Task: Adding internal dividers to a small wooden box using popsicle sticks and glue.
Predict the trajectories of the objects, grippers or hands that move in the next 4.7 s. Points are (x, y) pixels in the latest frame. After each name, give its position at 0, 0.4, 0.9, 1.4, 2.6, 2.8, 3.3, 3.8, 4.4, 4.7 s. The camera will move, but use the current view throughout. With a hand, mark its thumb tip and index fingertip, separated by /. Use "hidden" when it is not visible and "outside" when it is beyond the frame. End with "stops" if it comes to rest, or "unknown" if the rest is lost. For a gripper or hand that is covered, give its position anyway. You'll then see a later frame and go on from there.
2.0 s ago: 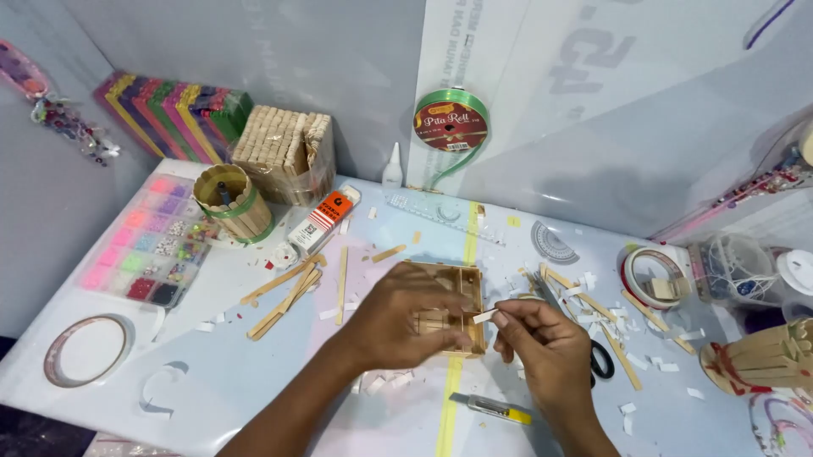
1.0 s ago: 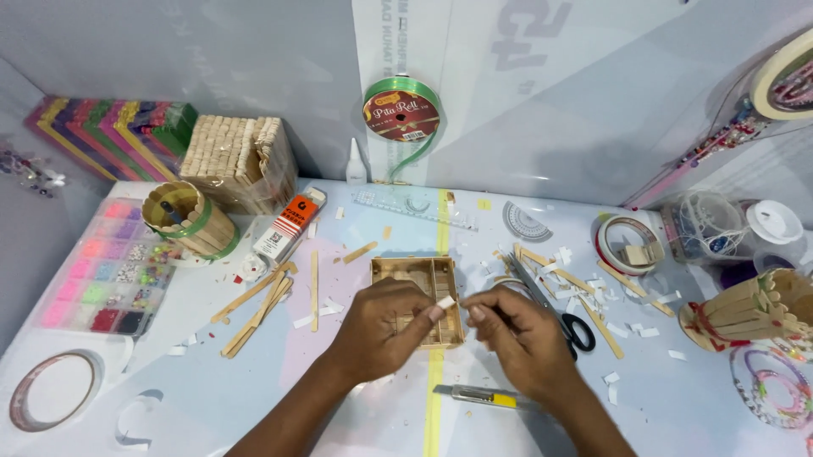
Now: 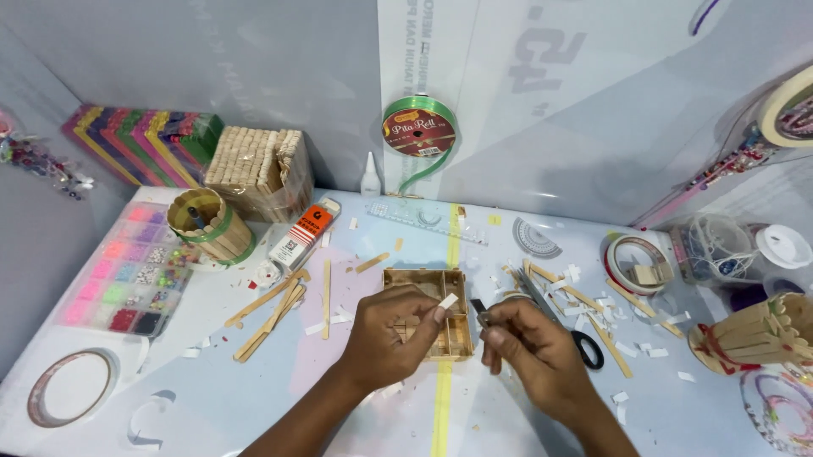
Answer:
short popsicle stick piece with tape: (447, 302) (457, 308) (458, 316) (465, 315) (473, 320) (477, 322) (475, 327) (463, 306) (467, 317) (475, 322)
yellow utility knife: (486, 320) (485, 332) (487, 330) (502, 327) (509, 328) (516, 330) (520, 329) (483, 323) (485, 329) (510, 313)
left hand: (445, 311)/(445, 322) (450, 316)/(448, 328) (454, 322)/(459, 326) (459, 323)/(463, 331) (470, 330)/(475, 350) (469, 326)/(466, 327) (474, 333)/(478, 342) (458, 315)/(466, 323) (460, 323)/(469, 328) (466, 327)/(474, 333)
right hand: (491, 335)/(483, 331) (472, 337)/(465, 321) (479, 336)/(469, 305) (496, 331)/(491, 286) (478, 329)/(475, 327) (480, 331)/(484, 339) (484, 323)/(479, 329) (481, 330)/(471, 289) (488, 328)/(471, 300) (511, 311)/(501, 278)

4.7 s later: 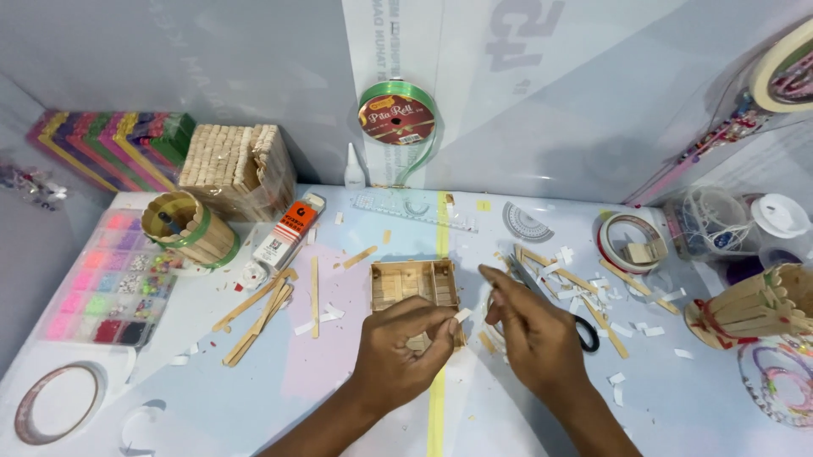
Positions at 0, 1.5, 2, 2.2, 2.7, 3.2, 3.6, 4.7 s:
short popsicle stick piece with tape: (461, 316) (439, 310) (426, 302) (437, 309) (440, 310) (446, 311) (460, 317) (442, 308)
yellow utility knife: (498, 305) (476, 312) (481, 342) (479, 328) (476, 342) (483, 343) (493, 326) (481, 342)
left hand: (452, 322)/(460, 328) (435, 310)/(437, 315) (426, 301)/(418, 303) (436, 308)/(427, 312) (437, 308)/(430, 308) (445, 314)/(440, 302) (458, 320)/(460, 313) (439, 305)/(445, 301)
right hand: (499, 302)/(488, 269) (489, 315)/(457, 293) (469, 326)/(456, 323) (470, 320)/(459, 310) (453, 329)/(455, 309) (460, 324)/(457, 318) (473, 317)/(471, 325) (475, 315)/(451, 308)

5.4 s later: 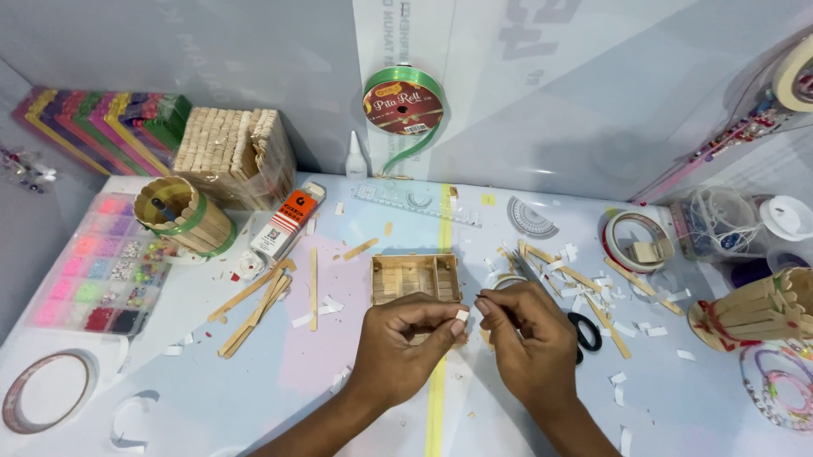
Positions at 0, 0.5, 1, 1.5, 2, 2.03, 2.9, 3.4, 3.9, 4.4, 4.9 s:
left hand: (464, 324)/(468, 313) (454, 319)/(450, 314) (458, 320)/(456, 316) (457, 319)/(455, 317) (458, 319)/(456, 315) (458, 319)/(456, 315) (459, 318)/(459, 312) (458, 318)/(457, 311) (460, 318)/(462, 316) (464, 320)/(466, 316) (462, 319)/(462, 309)
right hand: (484, 303)/(481, 305) (469, 321)/(464, 316) (468, 321)/(464, 315) (468, 322)/(463, 317) (470, 322)/(465, 314) (469, 322)/(465, 314) (471, 319)/(466, 314) (471, 317)/(470, 304) (473, 315)/(472, 303) (480, 309)/(472, 307) (477, 316)/(470, 306)

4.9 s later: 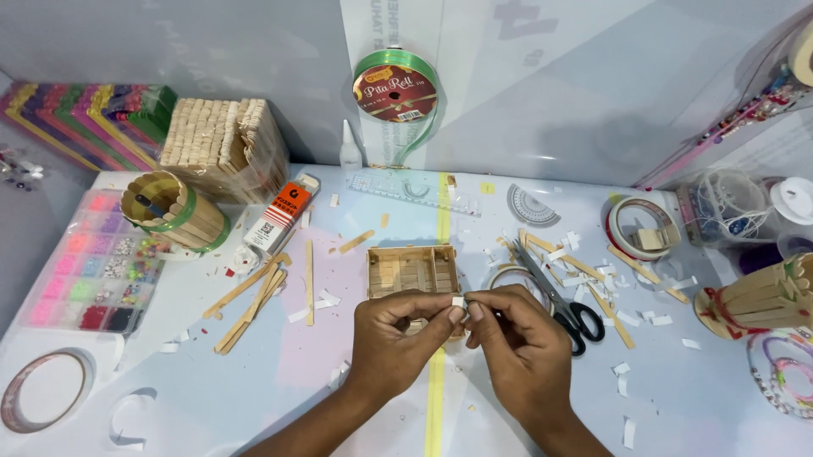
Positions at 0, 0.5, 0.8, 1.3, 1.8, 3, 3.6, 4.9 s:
yellow utility knife: (497, 325) (496, 325) (496, 325) (495, 331) (498, 331) (502, 336) (503, 336) (507, 362)
left hand: (458, 313)/(458, 303) (458, 313)/(456, 301) (458, 313)/(456, 301) (457, 311)/(456, 301) (457, 310)/(455, 299) (457, 309)/(455, 295) (457, 309)/(454, 287) (451, 310)/(453, 306)
right hand: (473, 310)/(466, 300) (473, 310)/(466, 302) (471, 310)/(466, 300) (467, 314)/(462, 298) (472, 310)/(467, 300) (471, 309)/(465, 293) (472, 309)/(467, 297) (489, 293)/(488, 284)

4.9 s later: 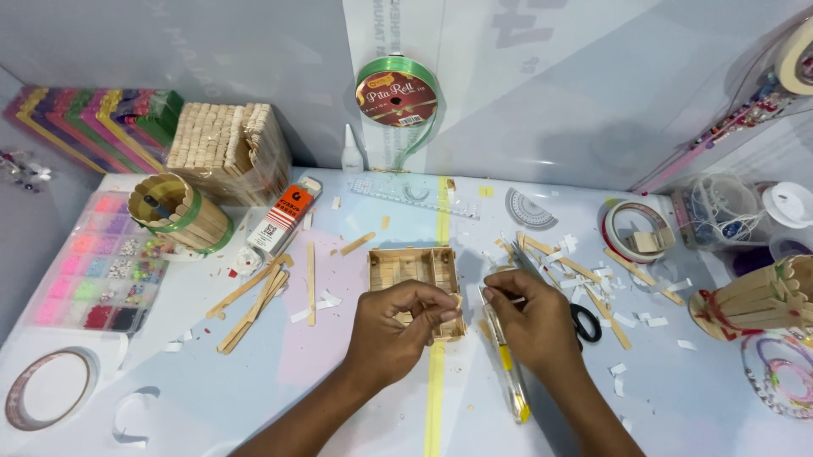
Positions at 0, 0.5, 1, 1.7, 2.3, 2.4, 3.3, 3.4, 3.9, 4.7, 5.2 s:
short popsicle stick piece with tape: (457, 311) (467, 319) (482, 305) (479, 311) (468, 306) (469, 306) (466, 297) (454, 294) (393, 299) (371, 300) (368, 301)
yellow utility knife: (506, 359) (491, 374) stops
left hand: (451, 309)/(453, 305) (459, 321)/(459, 321) (454, 319)/(455, 323) (470, 335)/(459, 311) (460, 322)/(455, 302) (462, 322)/(456, 306) (392, 266)/(406, 298) (360, 247)/(374, 256) (366, 284)/(377, 249) (366, 295)/(381, 264) (367, 295)/(380, 262)
right hand: (488, 294)/(487, 285) (470, 322)/(454, 308) (494, 303)/(478, 292) (494, 314)/(479, 299) (491, 313)/(485, 282) (494, 310)/(486, 291) (484, 301)/(482, 299) (478, 298)/(475, 300) (400, 305)/(400, 303) (377, 304)/(376, 302) (375, 307)/(374, 308)

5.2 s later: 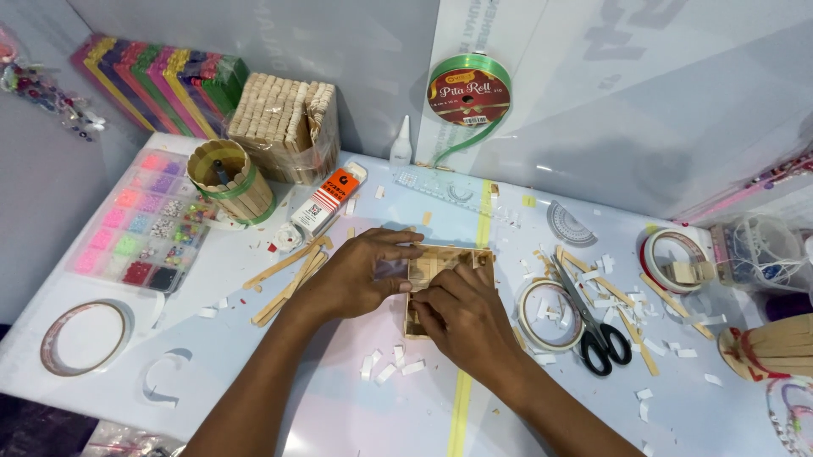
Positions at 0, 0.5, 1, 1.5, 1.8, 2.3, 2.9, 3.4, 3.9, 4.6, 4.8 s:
left hand: (413, 288)/(428, 257) (410, 290)/(422, 250) (412, 286)/(422, 250) (412, 290)/(422, 238) stops
right hand: (419, 301)/(419, 302) (414, 295)/(424, 305) (414, 293)/(421, 304) (413, 310)/(416, 303) (415, 320)/(413, 296) (413, 321)/(414, 295) (421, 291)/(416, 290) (431, 293)/(412, 290) (426, 298)/(419, 294) stops

